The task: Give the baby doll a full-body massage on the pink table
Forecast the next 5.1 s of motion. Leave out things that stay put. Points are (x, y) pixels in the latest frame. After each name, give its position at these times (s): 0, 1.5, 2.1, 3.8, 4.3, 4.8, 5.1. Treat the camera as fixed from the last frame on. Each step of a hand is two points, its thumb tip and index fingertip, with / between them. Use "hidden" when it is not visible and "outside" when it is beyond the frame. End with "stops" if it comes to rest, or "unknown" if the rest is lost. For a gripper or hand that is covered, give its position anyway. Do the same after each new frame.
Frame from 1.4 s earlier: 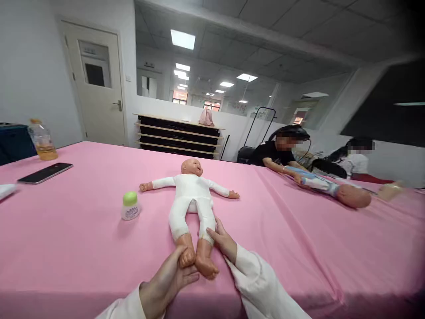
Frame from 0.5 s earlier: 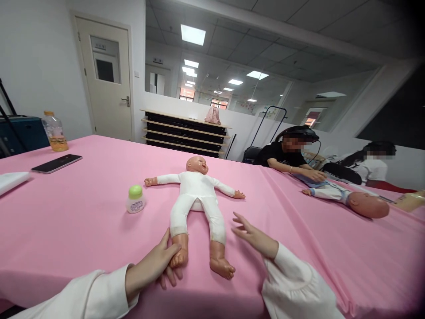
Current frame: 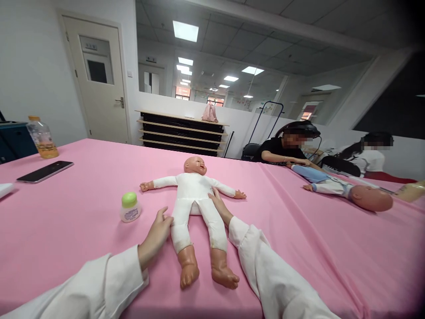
small lotion bottle with green cap: (130, 207) (163, 190) (156, 195) (136, 203) stops
left hand: (171, 215)/(166, 205) (170, 196)/(171, 183) (161, 200)/(166, 189) unknown
right hand: (208, 191)/(211, 183) (193, 189)/(178, 188) (193, 189)/(177, 187) unknown

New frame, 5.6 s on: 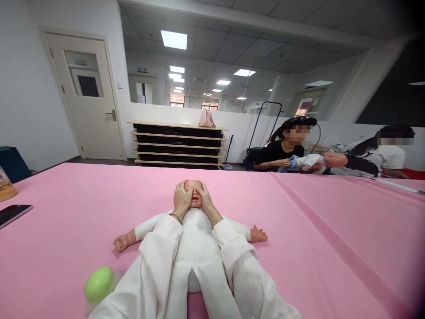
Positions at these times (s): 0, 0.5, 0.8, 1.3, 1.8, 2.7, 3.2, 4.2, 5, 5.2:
left hand: (190, 186)/(187, 179) (189, 186)/(188, 180) (190, 184)/(188, 181) (189, 185)/(187, 181) (187, 185)/(187, 180) (196, 203)/(186, 185) stops
right hand: (197, 187)/(197, 180) (200, 186)/(198, 181) (200, 185)/(198, 182) (200, 186)/(197, 182) (199, 185)/(197, 182) (198, 202)/(202, 187) stops

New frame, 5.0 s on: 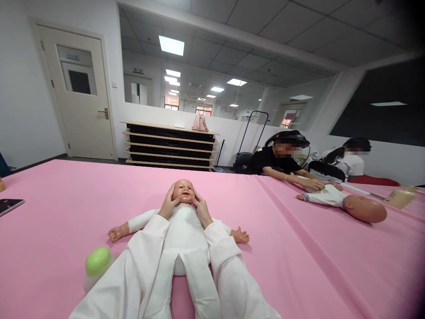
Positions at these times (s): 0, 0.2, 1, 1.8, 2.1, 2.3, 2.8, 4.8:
baby doll with white cloth body: (183, 236) (184, 235) (184, 234) (177, 248) stops
small lotion bottle with green cap: (100, 270) (100, 270) (100, 270) (100, 270) (100, 270) (100, 270) (92, 256) (106, 257)
right hand: (190, 196)/(192, 187) (189, 196)/(192, 187) (186, 197)/(193, 186) (197, 239)/(196, 231) (187, 235)/(184, 228) (168, 231)/(161, 223) (175, 235)/(160, 230) (181, 248)/(159, 236)

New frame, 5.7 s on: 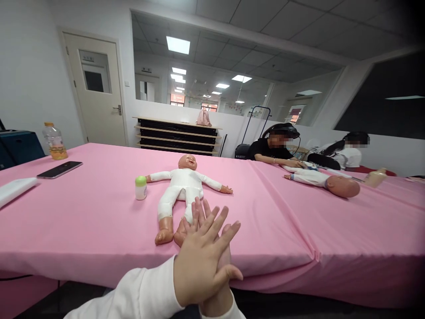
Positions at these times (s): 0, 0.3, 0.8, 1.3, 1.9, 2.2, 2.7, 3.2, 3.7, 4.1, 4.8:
left hand: (238, 260)/(236, 216) (207, 233)/(207, 205) (223, 274)/(215, 224) (204, 248)/(201, 211) (181, 187)/(187, 190) (196, 184)/(202, 185) (195, 191)/(202, 194) (192, 189)/(195, 188) (188, 187)/(191, 185) stops

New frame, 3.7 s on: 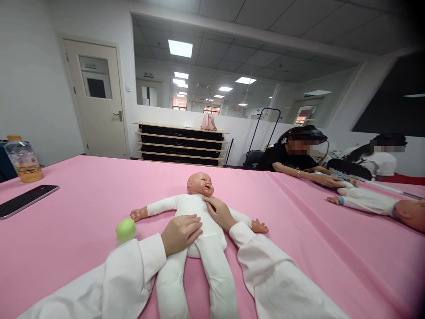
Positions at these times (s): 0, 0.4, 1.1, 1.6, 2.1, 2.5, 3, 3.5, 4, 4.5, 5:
left hand: (201, 231)/(205, 226) (199, 227)/(206, 219) (201, 231)/(208, 223) (197, 234)/(207, 228) (185, 203)/(182, 196) (181, 201)/(179, 191) (168, 208)/(165, 198) (182, 315)/(188, 268) (191, 269)/(194, 242) (187, 283)/(191, 268) outside/(194, 297)
right hand: (206, 203)/(199, 197) (197, 204)/(190, 200) (195, 205)/(190, 202) (200, 204)/(193, 202) (207, 206)/(205, 196) (218, 201)/(219, 195) (229, 215)/(229, 206) outside/(203, 290) (209, 274)/(199, 243) (232, 293)/(212, 288) outside/(216, 273)

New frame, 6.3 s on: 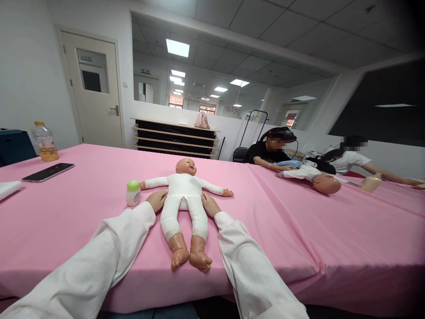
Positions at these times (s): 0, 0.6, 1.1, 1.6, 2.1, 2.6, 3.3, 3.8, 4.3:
baby doll with white cloth body: (184, 191) (184, 191) (185, 191) (184, 192) (184, 190) (186, 193) (186, 187) (187, 188) (186, 200)
left hand: (168, 194)/(172, 193) (154, 189)/(156, 183) (146, 189)/(145, 185) (146, 183)/(137, 178) (145, 179)/(142, 178) (171, 165)/(162, 157) (171, 170)/(169, 159) (167, 179)/(166, 169) unknown
right hand: (200, 193)/(197, 189) (208, 193)/(208, 184) (220, 197)/(226, 192) (225, 189)/(228, 188) (227, 186)/(229, 182) (206, 165)/(216, 161) (207, 179)/(211, 167) (211, 181)/(216, 167) (199, 173)/(198, 169)

